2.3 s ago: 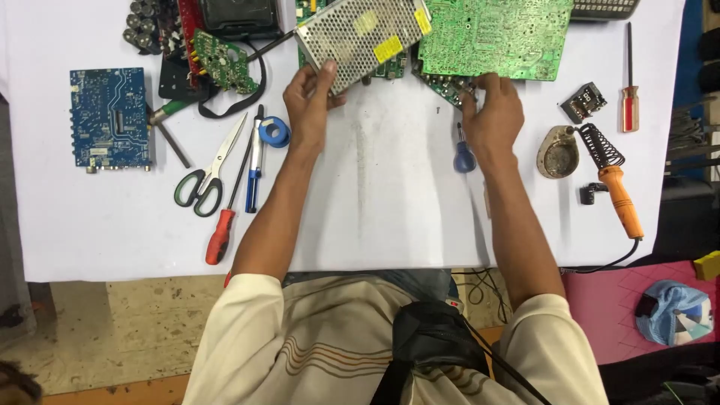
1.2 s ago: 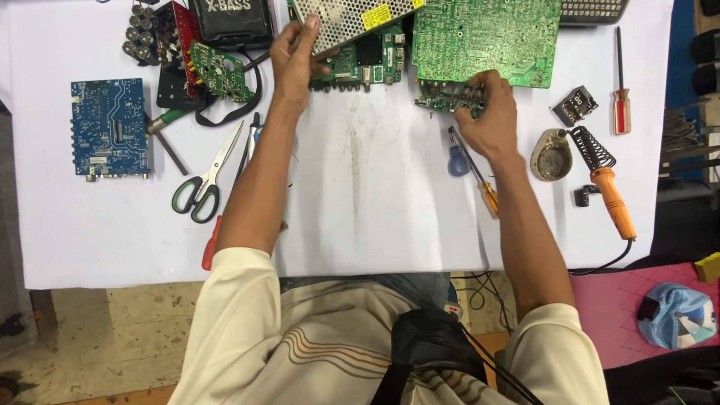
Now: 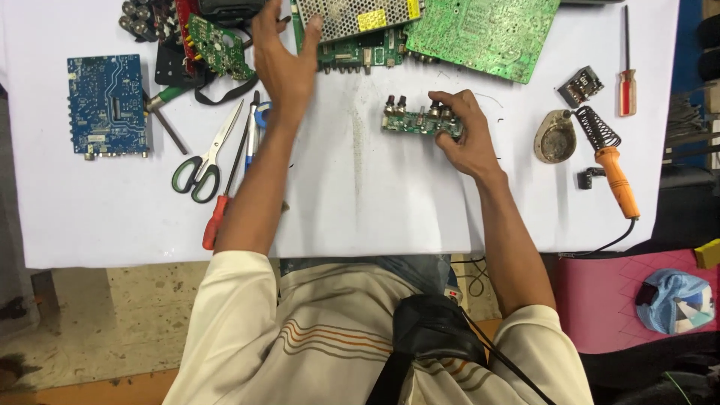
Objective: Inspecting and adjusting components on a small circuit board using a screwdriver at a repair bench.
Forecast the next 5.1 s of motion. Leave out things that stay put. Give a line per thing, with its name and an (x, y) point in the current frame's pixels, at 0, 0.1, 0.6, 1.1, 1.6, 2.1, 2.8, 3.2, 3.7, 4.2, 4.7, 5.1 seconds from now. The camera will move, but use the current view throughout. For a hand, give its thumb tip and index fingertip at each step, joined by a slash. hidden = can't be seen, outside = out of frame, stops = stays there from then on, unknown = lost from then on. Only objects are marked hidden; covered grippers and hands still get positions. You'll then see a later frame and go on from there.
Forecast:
small green circuit board with knobs: (422, 120) (410, 123) (379, 130) (384, 128) (384, 128) (384, 131) (390, 128) (371, 135) (368, 136) (383, 132) stops
perforated metal power supply: (358, 15) (344, 37) stops
left hand: (317, 17)/outside (344, 64)/(323, 43) (352, 127)/(348, 107) (364, 137)/(358, 102) (367, 140)/(357, 105) (363, 139)/(353, 106) (368, 139)/(348, 103) (377, 169)/(370, 119) (363, 159)/(365, 121) (361, 145)/(364, 134) stops
right hand: (444, 136)/(430, 96) (428, 139)/(422, 95) (396, 141)/(407, 107) (398, 137)/(414, 105) (400, 136)/(414, 109) (401, 142)/(414, 108) (411, 138)/(423, 131) (373, 161)/(373, 152) (405, 135)/(404, 117) (410, 132)/(417, 131) stops

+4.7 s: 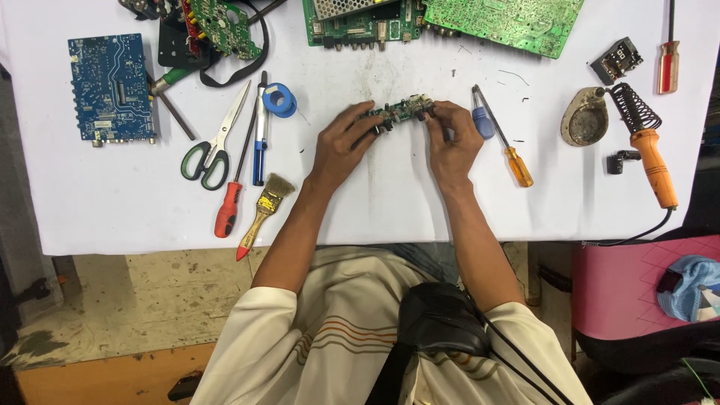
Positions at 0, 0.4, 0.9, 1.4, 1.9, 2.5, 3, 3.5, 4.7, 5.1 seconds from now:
left hand: (375, 132)/(380, 121) (372, 128)/(375, 119) (372, 126)/(376, 119) (376, 129)/(378, 120) (383, 133)/(376, 127) (383, 135)/(375, 130) (382, 136)/(370, 137) stops
right hand: (429, 113)/(436, 111) (427, 113)/(431, 111) (417, 119)/(426, 117) (417, 117)/(425, 122) (388, 135)/(398, 128) (391, 129)/(398, 128) (390, 128)/(396, 129) (391, 128)/(395, 129) (388, 126)/(393, 129) (404, 122)/(405, 124)

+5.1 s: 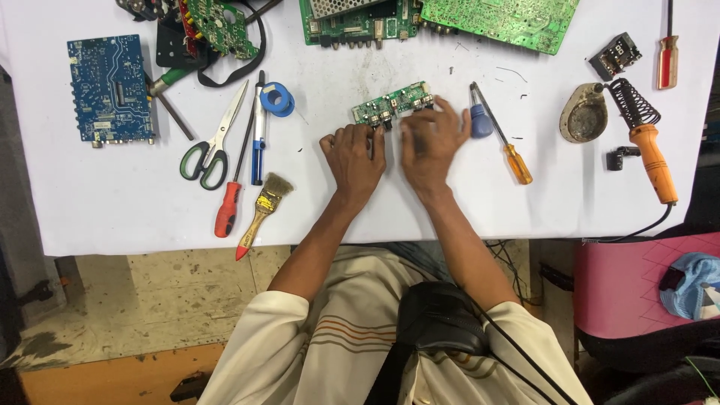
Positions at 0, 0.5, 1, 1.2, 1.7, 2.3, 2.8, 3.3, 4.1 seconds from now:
right hand: (402, 122)/(403, 124) (416, 116)/(420, 118) (429, 112)/(433, 111) (425, 111)/(431, 106) (424, 111)/(429, 106) (423, 116)/(425, 112) (416, 115)/(420, 118) (385, 130)/(391, 127) (397, 123)/(401, 124)

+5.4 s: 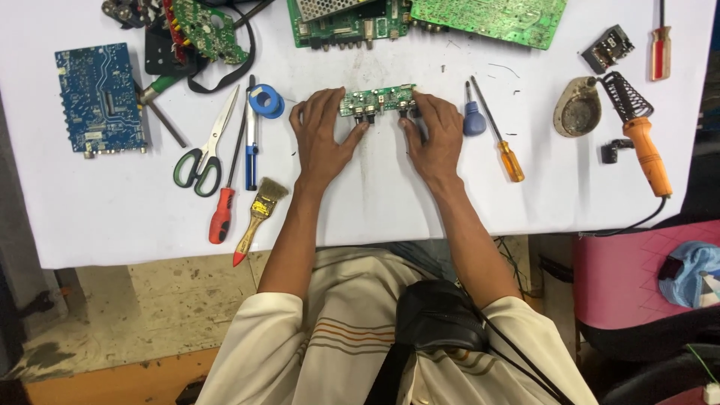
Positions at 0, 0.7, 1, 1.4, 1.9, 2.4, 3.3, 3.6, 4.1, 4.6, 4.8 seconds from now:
yellow-handled screwdriver: (498, 134) (498, 134) (498, 132) (514, 136) (508, 118) (476, 127) (473, 124) (472, 123) (459, 113) (448, 100) (444, 89)
right hand: (401, 118)/(414, 93) (431, 129)/(438, 110) (492, 159)/(508, 139) (521, 159)/(541, 146) (551, 147)/(557, 130) (520, 144)/(518, 131) (516, 139)/(513, 127) (515, 138)/(513, 125) (490, 121)/(494, 108) (463, 95)/(473, 74) (447, 76)/(510, 44)

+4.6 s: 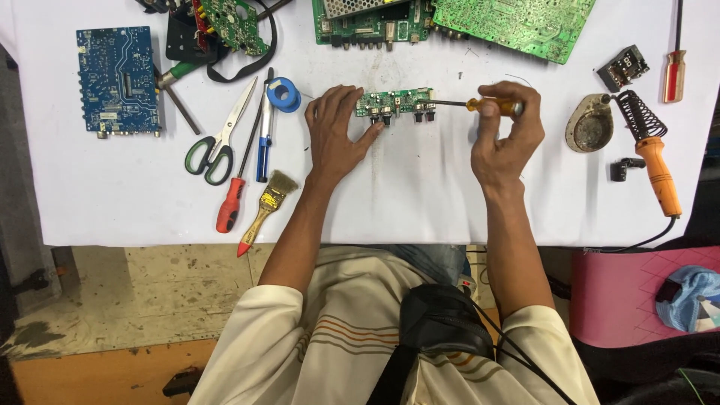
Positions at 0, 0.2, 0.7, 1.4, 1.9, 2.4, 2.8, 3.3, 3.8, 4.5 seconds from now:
yellow-handled screwdriver: (472, 105) (471, 93) (449, 81) (456, 76) (456, 84) (460, 85) (455, 82) (450, 84) (456, 86) (460, 84)
scissors with black and green handles: (221, 139) (221, 139) (221, 139) (221, 139) (221, 139) (221, 139) (221, 139) (221, 139) (223, 139) (198, 129)
left hand: (383, 124)/(362, 91) (381, 122)/(363, 92) (380, 122)/(361, 91) (376, 124)/(360, 97) (376, 124)/(360, 97) (377, 125)/(360, 98) (374, 128)/(357, 101) (245, 162)/(227, 154) (220, 166)/(192, 153) (191, 141)/(166, 136)
right hand: (489, 100)/(499, 80) (473, 81)/(542, 53) (460, 72)/(469, 52) (472, 67)/(489, 34) (475, 76)/(495, 47) (483, 79)/(503, 52) (494, 65)/(499, 36) (492, 63)/(495, 33) (497, 67)/(501, 41) (499, 66)/(504, 39)

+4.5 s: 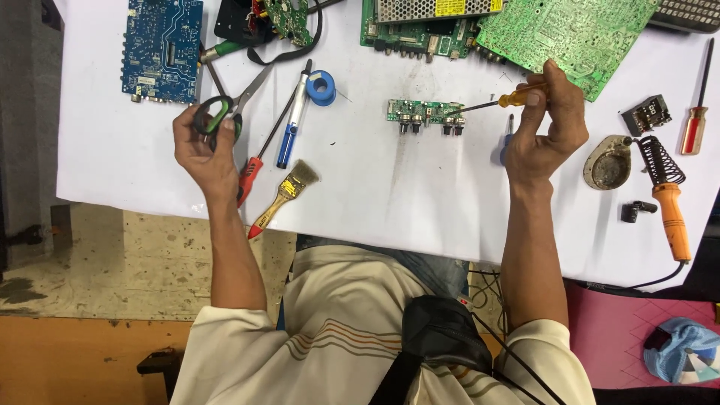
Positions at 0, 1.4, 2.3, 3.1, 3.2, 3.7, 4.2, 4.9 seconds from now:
scissors with black and green handles: (234, 107) (380, 95) (379, 109) (376, 130) stops
left hand: (227, 117)/(203, 109) (399, 90)/(383, 68) (407, 111)/(410, 103) (405, 119)/(406, 118) (406, 122)/(406, 121) (407, 120)/(409, 119) stops
right hand: (539, 92)/(550, 67) (520, 89)/(537, 66) (513, 94)/(562, 66) (498, 95)/(533, 69) (500, 98)/(528, 65) (506, 107)/(532, 71) (510, 93)/(545, 60) (533, 97)/(552, 61)

